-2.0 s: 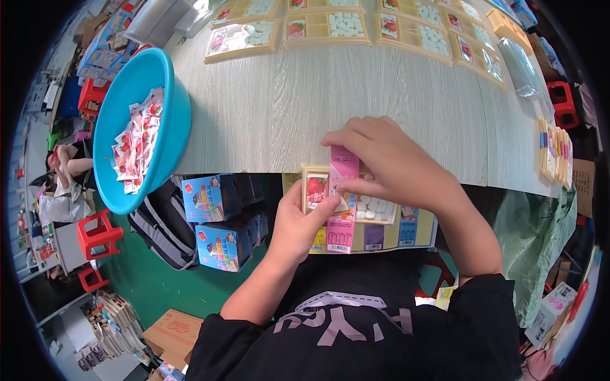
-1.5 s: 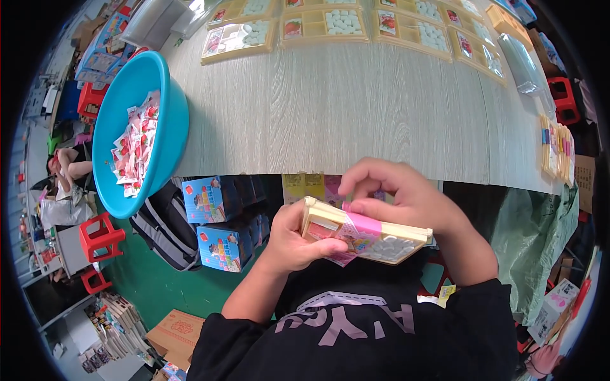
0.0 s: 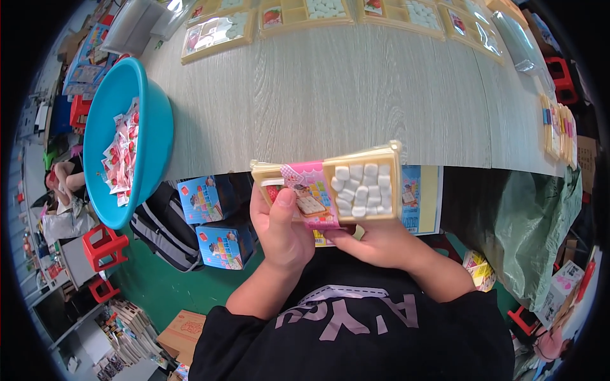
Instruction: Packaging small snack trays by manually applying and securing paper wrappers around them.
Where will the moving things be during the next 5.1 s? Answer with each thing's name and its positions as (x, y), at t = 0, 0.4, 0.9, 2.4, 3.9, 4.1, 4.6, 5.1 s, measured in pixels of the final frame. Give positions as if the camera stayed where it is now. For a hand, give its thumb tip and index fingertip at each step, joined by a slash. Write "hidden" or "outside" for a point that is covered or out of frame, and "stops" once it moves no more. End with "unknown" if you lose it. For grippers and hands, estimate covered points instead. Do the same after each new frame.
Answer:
yellow snack tray with pink wrapper: (329, 190) (355, 207) (367, 213) (564, 142) (557, 137) stops
yellow snack tray with marshmallows: (474, 33) (474, 33) (474, 33) (474, 33) (466, 73) (462, 75) (436, 95) (433, 96)
clear plastic tray lid: (474, 33) (474, 33) (474, 33) (474, 33) (466, 73) (462, 75) (436, 95) (433, 96)
left hand: (284, 191)/(284, 166) (303, 191)/(316, 174) (324, 197)/(335, 182) (368, 194)/(377, 177) (309, 188)/(308, 188) (282, 170)/(278, 165) (288, 171)/(284, 165) (292, 179)/(298, 173)
right hand: (331, 245)/(319, 211) (348, 234)/(348, 195) (367, 229)/(367, 189) (553, 155)/(563, 156) (487, 117)/(487, 89) (482, 120)/(482, 92) (469, 143)/(465, 113) (320, 186)/(315, 172)

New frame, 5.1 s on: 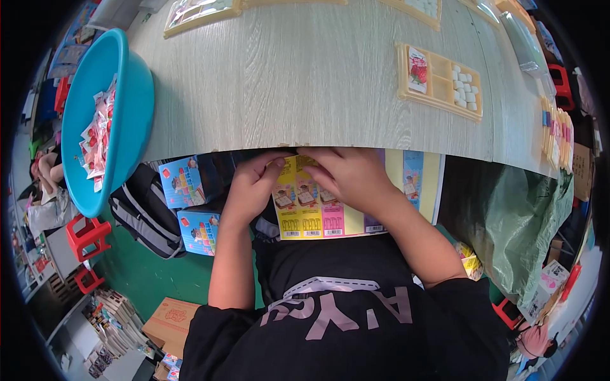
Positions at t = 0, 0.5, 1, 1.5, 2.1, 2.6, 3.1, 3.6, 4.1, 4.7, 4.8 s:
yellow snack tray with marshmallows: (440, 82) (440, 82) (440, 82) (440, 82) (440, 82) (440, 82) (440, 82) (440, 82) (438, 130) (406, 174) (403, 180)
yellow paper wrapper strip: (309, 197) (307, 197) (312, 204) (454, 283) (499, 149) (464, 98) (449, 82) (441, 86) (441, 130) (405, 179) (402, 184)
clear plastic tray lid: (440, 82) (440, 82) (440, 82) (440, 82) (440, 82) (440, 82) (440, 82) (440, 82) (438, 130) (406, 174) (403, 180)
left hand: (281, 161)/(287, 155) (281, 158)/(287, 154) (272, 154)/(271, 155) (265, 148)/(259, 141) (430, 218)/(422, 141) (427, 161)/(432, 137) (423, 143)/(426, 122) (420, 141)/(422, 121) (412, 191)/(418, 170) (382, 166)/(376, 154) (390, 178)/(386, 165)
right hand: (312, 170)/(307, 154) (305, 164)/(303, 157) (352, 220)/(352, 214) (508, 235)/(520, 229) (512, 80)/(509, 70) (456, 34)/(449, 23) (433, 32)/(424, 19) (428, 38)/(417, 28) (429, 115)/(415, 57) (405, 169)/(404, 113) (404, 173)/(404, 118)

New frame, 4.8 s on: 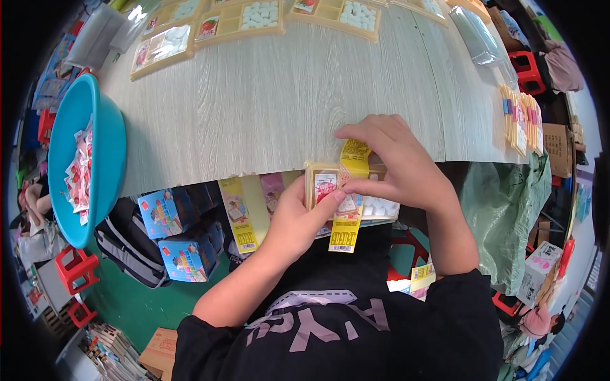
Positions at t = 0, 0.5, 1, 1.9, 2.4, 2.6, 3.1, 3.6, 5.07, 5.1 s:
yellow snack tray with marshmallows: (352, 192) (354, 239) (348, 233) (329, 139) (334, 119) (342, 129) stops
yellow paper wrapper strip: (350, 196) (340, 240) (334, 242) (328, 144) (325, 117) (324, 122) (324, 132) (314, 116) (208, 103) (208, 104)
clear plastic tray lid: (352, 192) (354, 239) (348, 233) (329, 139) (334, 119) (342, 126) (347, 126) (335, 120) (221, 104) (223, 104)
left hand: (340, 193)/(337, 180) (331, 238)/(328, 213) (325, 232)/(323, 205) (311, 126)/(286, 98) (310, 120)/(299, 67) (315, 141)/(320, 87) (282, 147)/(310, 81) (297, 148)/(302, 81) (190, 117)/(207, 120) (190, 118)/(207, 123)
right hand: (350, 186)/(343, 135) (359, 203)/(349, 189) (342, 207)/(334, 202) (360, 104)/(352, 67) (347, 78)/(339, 54) (346, 77)/(337, 55) (338, 63)/(327, 49) (341, 26)/(319, 24) outside outside

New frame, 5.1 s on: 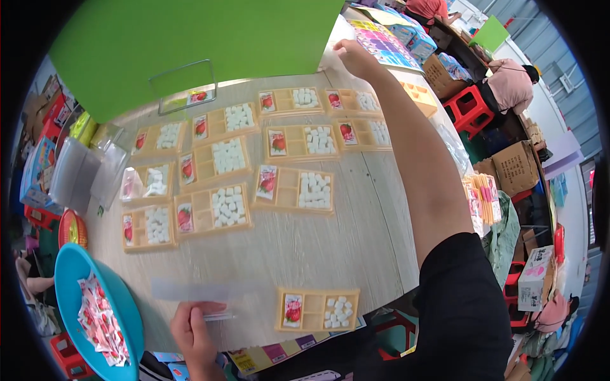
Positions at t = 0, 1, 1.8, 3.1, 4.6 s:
yellow paper wrapper strip: (203, 290) (219, 293) (220, 293) (212, 273) (214, 275)
clear plastic tray lid: (217, 293) (234, 288) (236, 291) (223, 269) (223, 273)
left hand: (194, 305)/(206, 304) (202, 309)/(212, 308) (203, 308)/(213, 308) (191, 295)/(197, 280) (192, 298)/(200, 282)
right hand: (341, 52)/(335, 47) (302, 42)/(301, 34) (336, 34)/(340, 33) (341, 303)/(349, 290) (341, 290)/(347, 289)

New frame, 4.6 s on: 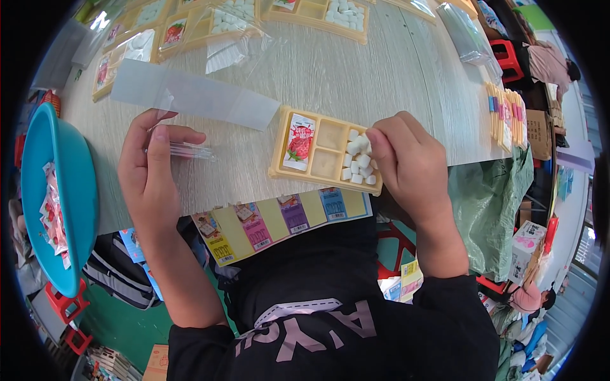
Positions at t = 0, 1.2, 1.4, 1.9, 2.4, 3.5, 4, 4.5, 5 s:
yellow paper wrapper strip: (195, 95) (194, 96) (198, 96) (187, 101) (190, 143) (216, 112) stops
clear plastic tray lid: (208, 93) (212, 91) (209, 93) (212, 99) (217, 137) (214, 108) stops
left hand: (158, 127)/(174, 110) (158, 131)/(171, 116) (157, 138)/(167, 125) (160, 149)/(170, 155) (168, 179)/(171, 166) (157, 141)/(139, 125) (325, 179)/(336, 158) (328, 178)/(334, 161) (328, 181)/(340, 154)
right hand: (370, 132)/(377, 135) (431, 100)/(423, 112) (448, 13)/(441, 33) outside unknown

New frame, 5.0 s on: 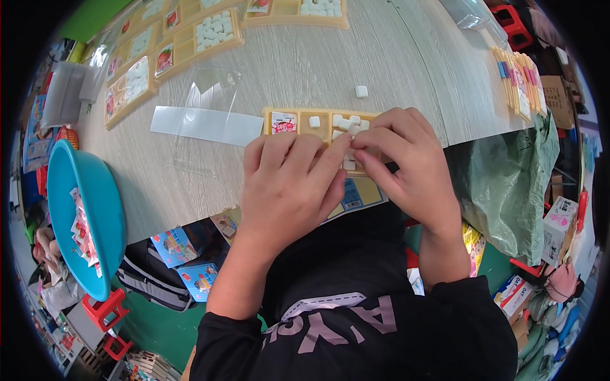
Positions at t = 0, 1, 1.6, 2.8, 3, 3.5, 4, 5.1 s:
handful of white marshmallows: (351, 136) (355, 142) (358, 144) (348, 143) (349, 143) (359, 135) (355, 134) (344, 150)
single white marshmallow: (361, 91) (361, 91) (377, 144) hidden hidden hidden hidden hidden
left hand: (332, 173)/(338, 144) (334, 167)/(346, 137) (333, 163)/(340, 141) (306, 133)/(300, 125) (303, 131)/(297, 126) (355, 157)/(360, 148) (348, 156)/(351, 147) (272, 174)/(273, 159)
right hand: (364, 154)/(365, 140) (379, 108)/(381, 96) (380, 148)/(383, 133) (371, 126)/(370, 118) (380, 128)/(378, 121) (389, 137)/(385, 131) (383, 146)/(383, 139) (346, 188)/(332, 130)

